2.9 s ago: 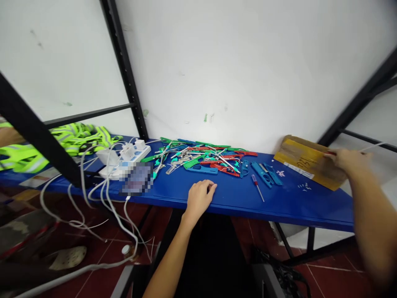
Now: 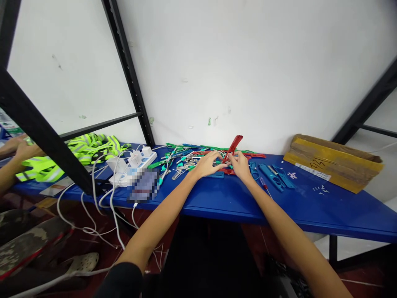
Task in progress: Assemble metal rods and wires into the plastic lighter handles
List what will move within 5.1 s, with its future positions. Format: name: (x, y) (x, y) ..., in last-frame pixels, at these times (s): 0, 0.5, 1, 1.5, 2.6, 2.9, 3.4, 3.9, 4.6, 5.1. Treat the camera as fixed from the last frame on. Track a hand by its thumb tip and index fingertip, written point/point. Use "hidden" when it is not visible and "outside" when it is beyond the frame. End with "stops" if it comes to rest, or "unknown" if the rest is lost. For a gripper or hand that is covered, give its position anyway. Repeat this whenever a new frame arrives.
red plastic lighter handle shell: (234, 147) (235, 150) (232, 167) (229, 188) (228, 194) stops
left hand: (223, 164)/(223, 158) (218, 160)/(217, 154) (215, 172)/(213, 166) (206, 177)/(206, 175) (213, 167)/(213, 162) (211, 164)/(210, 158) (208, 160)/(207, 155) (213, 163)/(213, 158) (210, 148)/(210, 142) unknown
right hand: (225, 155)/(227, 151) (222, 158)/(221, 154) (232, 165)/(232, 160) (231, 193)/(230, 186) (232, 197)/(230, 193) stops

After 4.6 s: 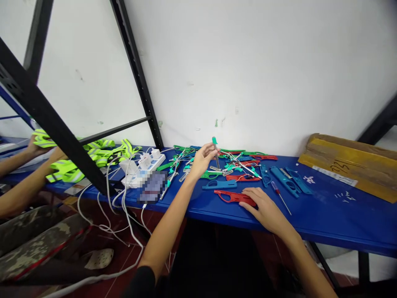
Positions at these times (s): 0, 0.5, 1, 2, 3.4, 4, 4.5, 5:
metal rod with teal collar and wires: hidden hidden hidden hidden (204, 148) (227, 160) (221, 187) (215, 190)
metal rod with teal collar and wires: (246, 168) (246, 168) (253, 167) (222, 132) hidden hidden hidden hidden

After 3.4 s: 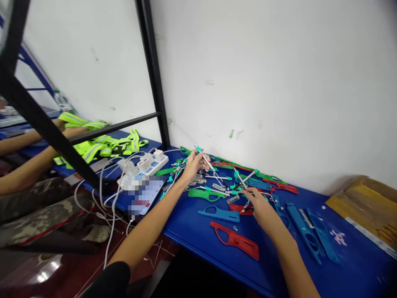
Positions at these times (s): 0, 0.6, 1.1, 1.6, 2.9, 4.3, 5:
red plastic lighter handle shell: (236, 239) (236, 239) (232, 239) (232, 239) (235, 245) (231, 245) (233, 251)
metal rod with teal collar and wires: (209, 165) (233, 190) (218, 226) (211, 223) (210, 230) (205, 228) (198, 221)
left hand: (206, 151)/(209, 152) (228, 188)/(225, 183) (215, 228)/(221, 222) (204, 222)/(210, 223) (207, 232)/(213, 232) (210, 232)/(210, 231) (209, 228)/(212, 226)

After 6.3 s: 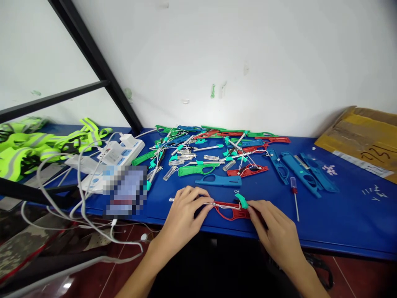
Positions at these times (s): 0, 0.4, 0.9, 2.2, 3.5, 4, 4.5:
metal rod with teal collar and wires: (193, 201) (190, 200) (192, 199) (190, 195) (192, 193) (193, 191) (200, 185)
small teal plastic trigger: (241, 200) (236, 211) (234, 208) (233, 216) (230, 210) (232, 207) (232, 199)
left hand: (212, 204)/(215, 203) (231, 217)/(237, 208) (233, 221)/(235, 207) (234, 223)/(237, 216) (232, 219)/(235, 208) (231, 216)/(234, 207) (223, 213)/(235, 205)
right hand: (251, 209)/(246, 205) (247, 210)/(238, 208) (248, 204)/(240, 197) (244, 204)/(237, 199) (241, 213)/(240, 214) (242, 215)/(239, 212) (244, 213)/(239, 212)

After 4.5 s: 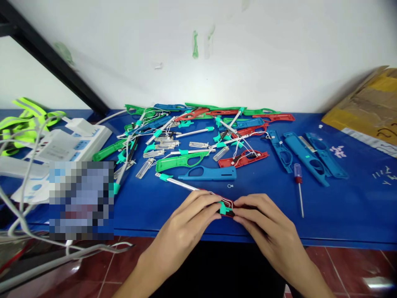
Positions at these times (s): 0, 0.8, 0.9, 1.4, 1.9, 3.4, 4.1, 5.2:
red plastic lighter handle shell: (234, 211) (231, 205) (230, 205) (228, 204) (228, 205) (228, 206) (214, 203) (219, 205)
metal rod with teal collar and wires: (182, 185) (172, 191) (170, 195) (167, 196) (166, 196) (162, 198) (162, 198) (167, 194)
small teal plastic trigger: (224, 209) (221, 206) (220, 207) (218, 207) (218, 204) (218, 207) (208, 205) (217, 205)
left hand: (213, 217)/(228, 209) (213, 202)/(218, 202) (212, 204)/(218, 204) (210, 203)/(216, 204) (210, 202)/(215, 203) (207, 204)/(210, 197) (201, 199)/(205, 199) (206, 196)/(207, 202)
right hand: (239, 215)/(232, 215) (240, 212)/(231, 209) (238, 212)/(231, 209) (236, 210)/(228, 206) (238, 213)/(225, 203) (241, 214)/(230, 206) (214, 211)/(207, 200) (218, 206)/(212, 198)

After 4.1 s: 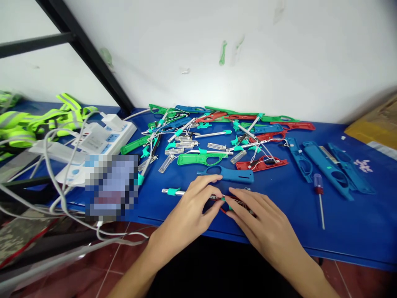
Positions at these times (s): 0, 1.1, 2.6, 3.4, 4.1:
metal rod with teal collar and wires: (184, 193) (188, 190) (187, 187) stops
small teal plastic trigger: (227, 204) (235, 206) stops
left hand: (220, 198)/(224, 198) (225, 196)/(226, 202) (221, 193)/(223, 189) (221, 195)/(225, 189) (222, 195)/(226, 188)
right hand: (233, 211)/(226, 200) (237, 207)/(231, 198) (232, 212)/(228, 197) (235, 213)/(234, 202) (234, 213)/(231, 200)

